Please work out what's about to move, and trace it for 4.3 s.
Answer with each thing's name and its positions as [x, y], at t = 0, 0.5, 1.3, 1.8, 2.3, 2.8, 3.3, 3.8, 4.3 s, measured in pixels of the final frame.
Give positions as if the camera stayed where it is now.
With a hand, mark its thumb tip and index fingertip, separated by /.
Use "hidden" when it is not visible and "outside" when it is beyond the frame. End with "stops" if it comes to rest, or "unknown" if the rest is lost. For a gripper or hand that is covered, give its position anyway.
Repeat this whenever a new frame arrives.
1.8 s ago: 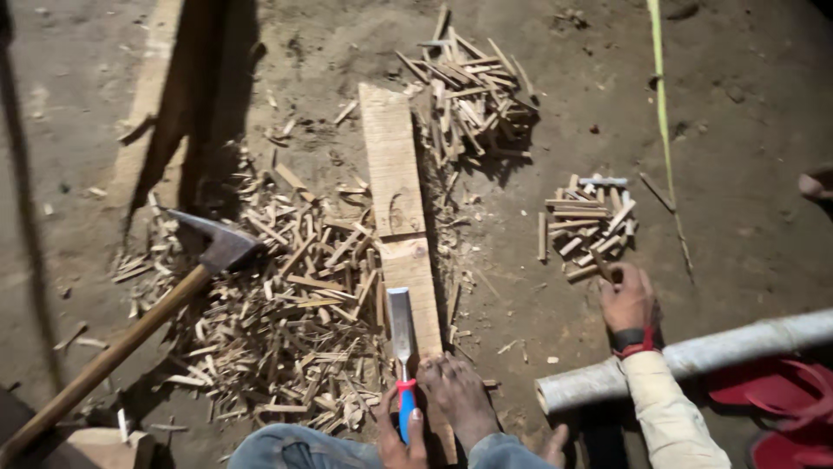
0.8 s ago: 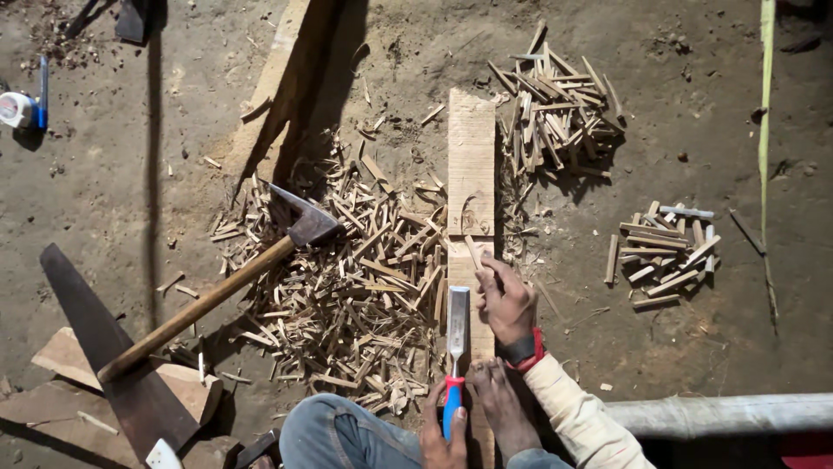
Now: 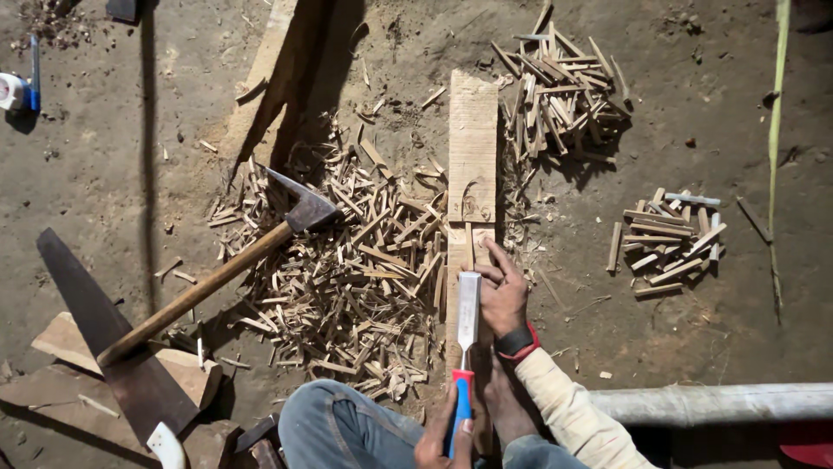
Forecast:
chisel with blue and red handle: [465, 361] [462, 359] [457, 313] [458, 305] [455, 310] [457, 306] [455, 295] [452, 315] [454, 296]
left hand: [466, 416]/[449, 384] [458, 417]/[447, 384] [456, 358]/[445, 332] [455, 353]/[447, 330] [453, 360]/[446, 342] [455, 350]/[446, 326] [454, 337]/[444, 314] [447, 361]/[438, 337] [450, 341]/[442, 317]
right hand: [465, 273]/[485, 236] [466, 275]/[488, 237] [473, 271]/[509, 223] [471, 278]/[507, 227] stops

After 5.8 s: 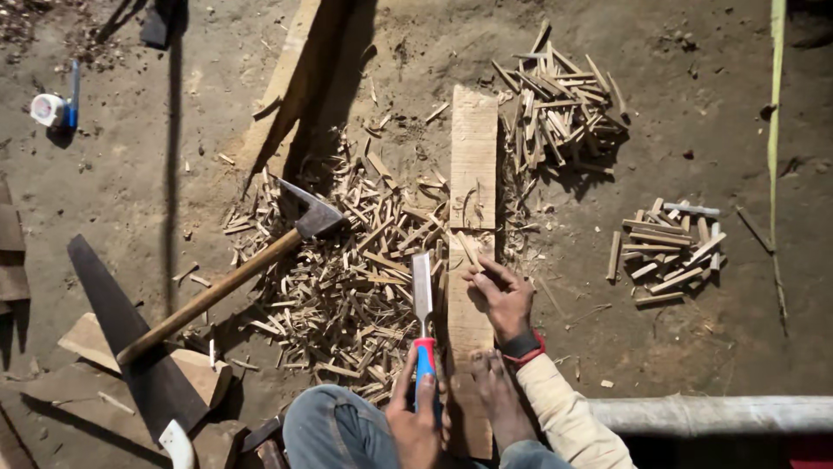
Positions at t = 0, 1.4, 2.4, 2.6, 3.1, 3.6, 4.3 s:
chisel with blue and red handle: [424, 332] [452, 313] [462, 318] [462, 332] [461, 305] [424, 306] [446, 344]
left hand: [429, 377]/[417, 348] [449, 351]/[443, 326] [456, 364]/[453, 344] [456, 361]/[451, 337] [457, 347]/[454, 325] [428, 358]/[417, 332] [448, 391]/[435, 362]
right hand: [478, 273]/[478, 255] [475, 272]/[506, 232] [472, 274]/[505, 232] [471, 280]/[509, 236] [472, 279]/[506, 233] [474, 275]/[480, 244] [476, 276]/[479, 257]

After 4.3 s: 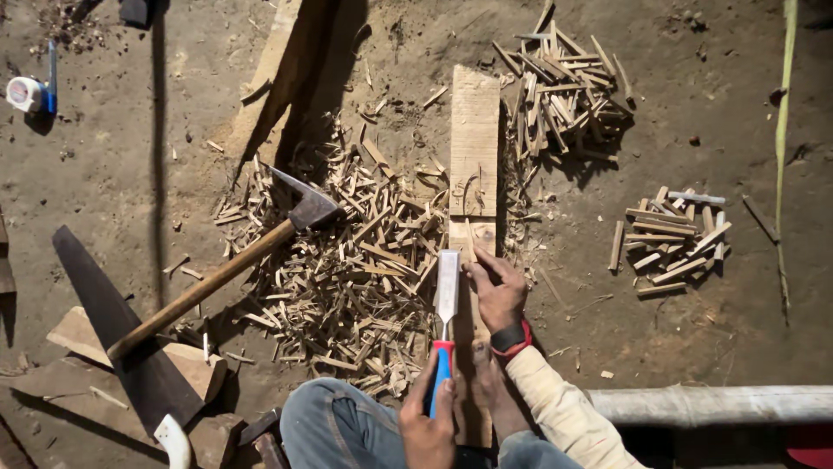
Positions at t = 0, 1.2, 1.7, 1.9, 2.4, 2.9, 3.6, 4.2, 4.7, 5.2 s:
chisel with blue and red handle: [444, 334] [463, 328] [461, 288] [459, 329] [464, 302] [466, 274] [437, 299] [452, 321] [450, 330] [449, 330]
small wooden peg: [470, 241] [468, 239] [467, 239] [466, 239] [468, 232] [470, 233] [472, 234] [482, 237] [733, 290] [734, 292]
left hand: [446, 382]/[432, 352] [460, 365]/[451, 339] [459, 338]/[452, 318] [457, 369]/[445, 344] [466, 336]/[457, 316] [466, 311]/[458, 293] [448, 350]/[428, 315] [459, 367]/[439, 335] stops
right hand: [473, 265]/[477, 245] [470, 264]/[498, 226] [476, 267]/[500, 220] [467, 264]/[501, 224] [467, 254]/[503, 211] [472, 248]/[500, 197] [470, 232]/[468, 215] [492, 250]/[488, 239] [642, 279]/[649, 266] [725, 287]/[748, 272]

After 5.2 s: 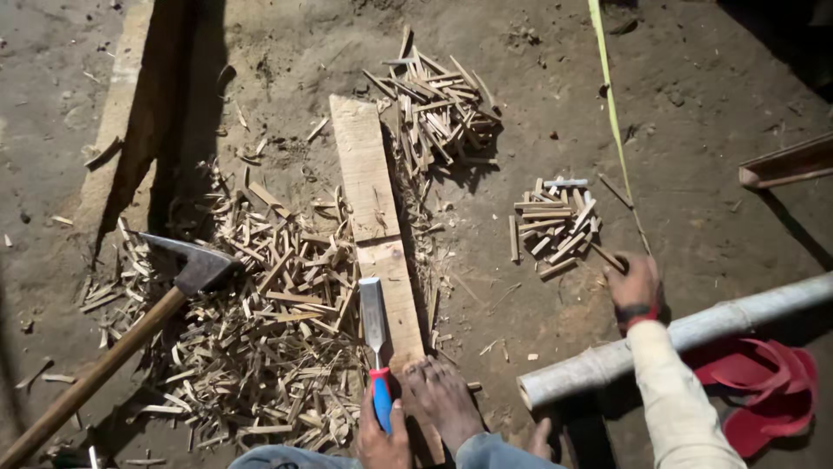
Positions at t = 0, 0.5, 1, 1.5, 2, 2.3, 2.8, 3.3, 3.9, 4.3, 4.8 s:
chisel with blue and red handle: [377, 360] [376, 361] [376, 362] [372, 369] [391, 371] [390, 375] [392, 375] [373, 333] [379, 351] [379, 345] [374, 343]
small wooden peg: [608, 258] [564, 208] [516, 155] stops
small wooden peg: [513, 238] [513, 238] [488, 241] [382, 264] stops
left hand: [397, 393]/[369, 368] [394, 392]/[366, 368] [395, 404]/[360, 372] [396, 415]/[363, 385] [402, 423]/[384, 395] [398, 429]/[382, 402] [403, 428]/[388, 404] [382, 384]/[364, 358] [388, 407]/[374, 383] [389, 393]/[375, 369] [383, 389]/[367, 366]
right hand: [602, 255]/[615, 238] [557, 180]/[567, 170] [495, 258]/[495, 240] [397, 285]/[392, 267] [392, 288]/[401, 245] [388, 288]/[403, 244] [393, 289]/[406, 242] [386, 286]/[406, 236] [387, 287]/[411, 239] [386, 286]/[410, 235] [379, 281]/[380, 259]

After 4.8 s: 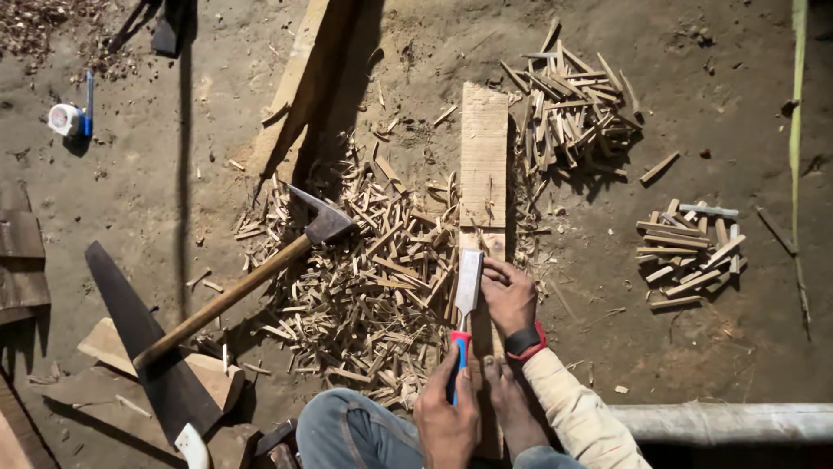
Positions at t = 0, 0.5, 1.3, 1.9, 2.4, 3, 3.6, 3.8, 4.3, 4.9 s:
chisel with blue and red handle: [462, 326] [463, 340] [469, 331] [467, 333] [469, 315] [436, 322] [467, 333] [470, 347] [475, 319] [476, 302]
left hand: [462, 371]/[452, 346] [463, 389]/[452, 362] [471, 371]/[461, 345] [468, 378]/[459, 351] [471, 355]/[463, 330] [443, 376]/[432, 348] [467, 384]/[455, 353] [469, 395]/[460, 368] [481, 362]/[470, 340] [485, 342]/[476, 322]
right hand: [477, 269]/[482, 248] [481, 278]/[519, 235] [478, 278]/[512, 235] [481, 277]/[514, 235] [476, 276]/[512, 233] [482, 273]/[485, 254] [482, 275]/[482, 255] [482, 271]/[482, 256] [483, 263]/[482, 251] [481, 253]/[479, 242]

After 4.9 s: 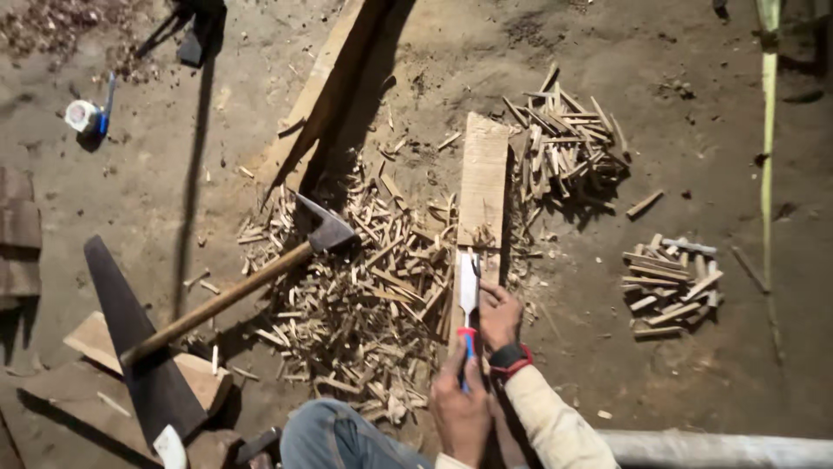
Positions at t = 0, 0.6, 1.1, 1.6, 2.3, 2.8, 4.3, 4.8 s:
chisel with blue and red handle: [467, 322] [468, 309] [433, 330] [464, 347] [464, 340] [462, 305] [460, 340] [464, 322]
left hand: [473, 363]/[466, 342] [471, 347]/[462, 324] [441, 382]/[428, 350] [464, 398]/[452, 366] [465, 378]/[453, 352] [462, 335]/[454, 314] [460, 378]/[450, 350] [466, 357]/[458, 335]
right hand: [474, 275]/[473, 264] [474, 268]/[472, 253] [480, 282]/[478, 272] [479, 291]/[481, 281] [476, 286]/[478, 279] [477, 272]/[477, 261] [476, 286]/[474, 279] [468, 280]/[462, 277]

